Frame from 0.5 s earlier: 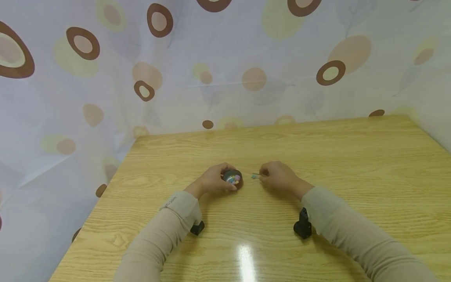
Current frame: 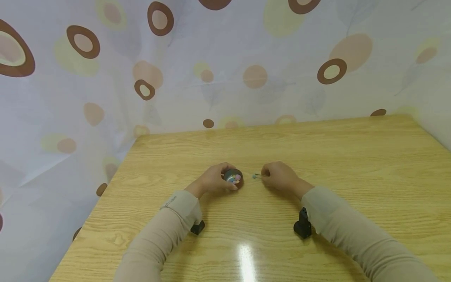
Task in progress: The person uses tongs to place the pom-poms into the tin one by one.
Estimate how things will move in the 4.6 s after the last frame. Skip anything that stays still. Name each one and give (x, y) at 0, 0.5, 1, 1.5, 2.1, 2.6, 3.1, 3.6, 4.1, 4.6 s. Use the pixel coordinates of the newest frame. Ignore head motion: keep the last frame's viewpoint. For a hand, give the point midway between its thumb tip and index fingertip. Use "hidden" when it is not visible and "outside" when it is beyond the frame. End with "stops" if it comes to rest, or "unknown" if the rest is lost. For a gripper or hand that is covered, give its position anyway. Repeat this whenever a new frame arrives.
small metal tongs: (260, 176) (259, 177) (256, 173) (246, 174) (242, 175) (245, 176) (258, 174) (274, 175) (279, 175) (279, 175)
light blue pom-pom: (254, 177) (255, 177) (251, 172) (240, 173) (236, 176) hidden hidden hidden hidden hidden
right hand: (266, 176) (267, 177) (263, 173) (253, 175) (249, 174) (251, 175) (264, 174) (280, 175) (286, 176) (286, 175)

